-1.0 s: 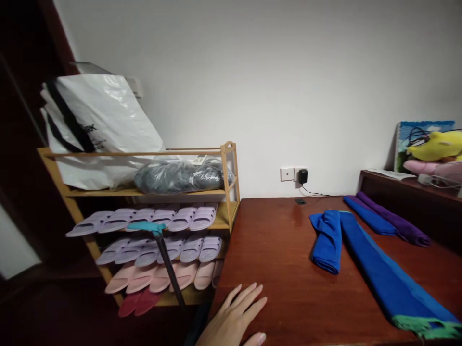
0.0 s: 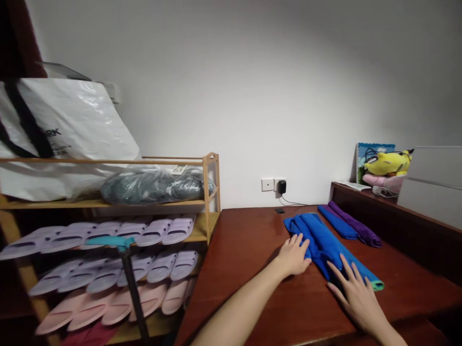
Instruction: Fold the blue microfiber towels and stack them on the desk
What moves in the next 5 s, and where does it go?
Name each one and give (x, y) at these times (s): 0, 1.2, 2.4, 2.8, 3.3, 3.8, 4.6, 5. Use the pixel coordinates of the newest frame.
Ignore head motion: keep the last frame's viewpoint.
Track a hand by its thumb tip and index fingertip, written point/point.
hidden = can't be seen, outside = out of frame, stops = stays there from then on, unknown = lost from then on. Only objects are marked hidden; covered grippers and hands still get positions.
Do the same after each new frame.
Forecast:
blue microfiber towel with white tag: (325, 255) (284, 294) (276, 324) (278, 330) (265, 331) (285, 321) (285, 305) (281, 285)
blue towel with green trim: (345, 252) (329, 227) stops
crumpled blue microfiber towel: (299, 234) (306, 220) stops
left hand: (312, 263)/(308, 242) (279, 311)/(282, 282) (277, 333)/(275, 295) outside/(239, 314) (256, 345)/(260, 302) (236, 335)/(245, 300) (233, 301)/(241, 278) (239, 275)/(244, 258)
right hand: (329, 282)/(327, 262) (288, 308)/(283, 297) (326, 303)/(317, 280) (350, 299)/(342, 286) (294, 309)/(288, 282) (372, 291)/(360, 276) (331, 271)/(329, 256) (324, 243)/(326, 236)

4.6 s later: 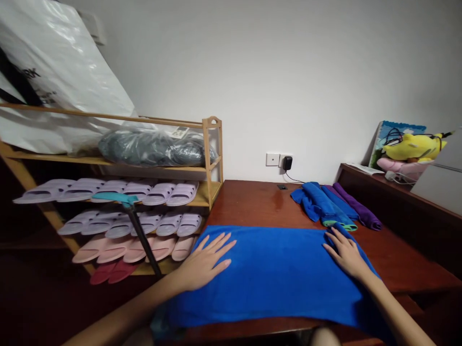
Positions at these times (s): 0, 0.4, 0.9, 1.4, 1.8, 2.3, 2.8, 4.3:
blue microfiber towel with white tag: (278, 274) (273, 265) (272, 252) (284, 274) (274, 279) (285, 275) (277, 277) (287, 259)
left hand: (228, 262)/(237, 243) (236, 240)/(241, 226) (239, 237)/(243, 223) (233, 250)/(240, 234) (217, 266)/(227, 246) (229, 248)/(235, 233) (230, 247)/(236, 232) (232, 224)/(235, 213)
right hand: (325, 246)/(325, 234) (321, 222)/(325, 215) (323, 215)/(324, 212) (369, 254)/(367, 245) (362, 261)/(362, 249) (384, 262)/(379, 249) (373, 259)/(374, 248) (337, 224)/(342, 219)

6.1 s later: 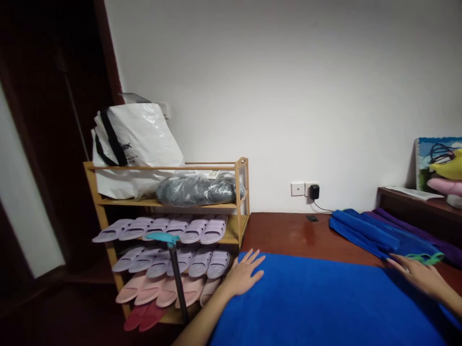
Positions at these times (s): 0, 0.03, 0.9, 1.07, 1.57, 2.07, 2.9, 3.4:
blue microfiber towel with white tag: (328, 303) (331, 307) (335, 316) (337, 316) (342, 319) (343, 322) (345, 327) (355, 335)
right hand: (391, 266)/(389, 260) (395, 268)/(393, 262) (401, 266)/(403, 258) unknown

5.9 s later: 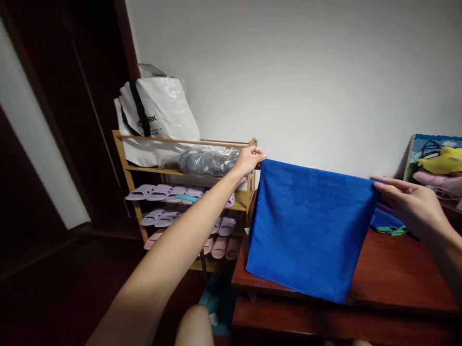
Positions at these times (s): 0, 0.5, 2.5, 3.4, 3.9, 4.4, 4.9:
blue microfiber towel with white tag: (309, 229) (311, 215) (303, 245) (292, 258) (288, 258) (291, 258) (291, 253)
left hand: (269, 156)/(264, 156) (267, 163)/(265, 155) (251, 167)/(244, 176) (265, 204)/(263, 201) (282, 218)/(279, 211) (286, 256)/(285, 236) (287, 281)/(289, 256)
right hand: (375, 184)/(374, 178) (371, 172)/(373, 167) (392, 188)/(391, 190) (313, 211)/(313, 212) (294, 222)/(297, 215) (305, 261)/(303, 241) (306, 286)/(304, 258)

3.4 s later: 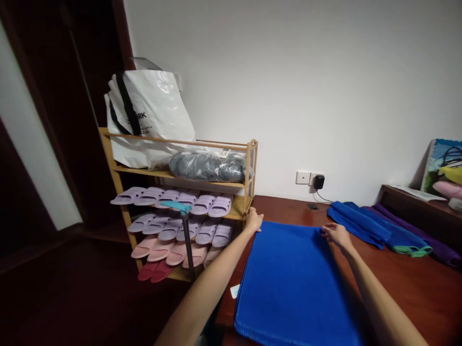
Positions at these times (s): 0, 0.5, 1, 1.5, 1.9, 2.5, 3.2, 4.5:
blue microfiber towel with white tag: (295, 284) (290, 281) (294, 288) (295, 282) (293, 275) (290, 259) (290, 262) (280, 220)
left hand: (265, 215)/(262, 210) (284, 231)/(280, 223) (288, 287)/(287, 258) (289, 329)/(291, 289) (282, 313)/(287, 282) (277, 300)/(283, 272) (291, 277)/(292, 255) (283, 239)/(283, 227)
right hand: (320, 225)/(320, 226) (298, 236)/(301, 227) (312, 293)/(309, 264) (313, 330)/(311, 289) (317, 313)/(315, 284) (314, 301)/(313, 271) (310, 281)/(309, 258) (292, 237)/(297, 227)

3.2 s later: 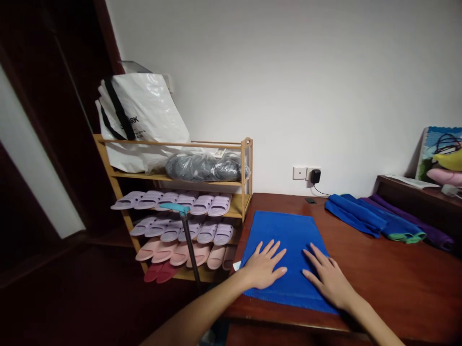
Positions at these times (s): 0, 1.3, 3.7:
blue microfiber towel with white tag: (287, 256) (278, 216) (278, 213)
left hand: (288, 270)/(289, 249) (281, 234)/(281, 222) (279, 227)/(279, 218)
right hand: (307, 272)/(306, 251) (290, 232)/(295, 222) unknown

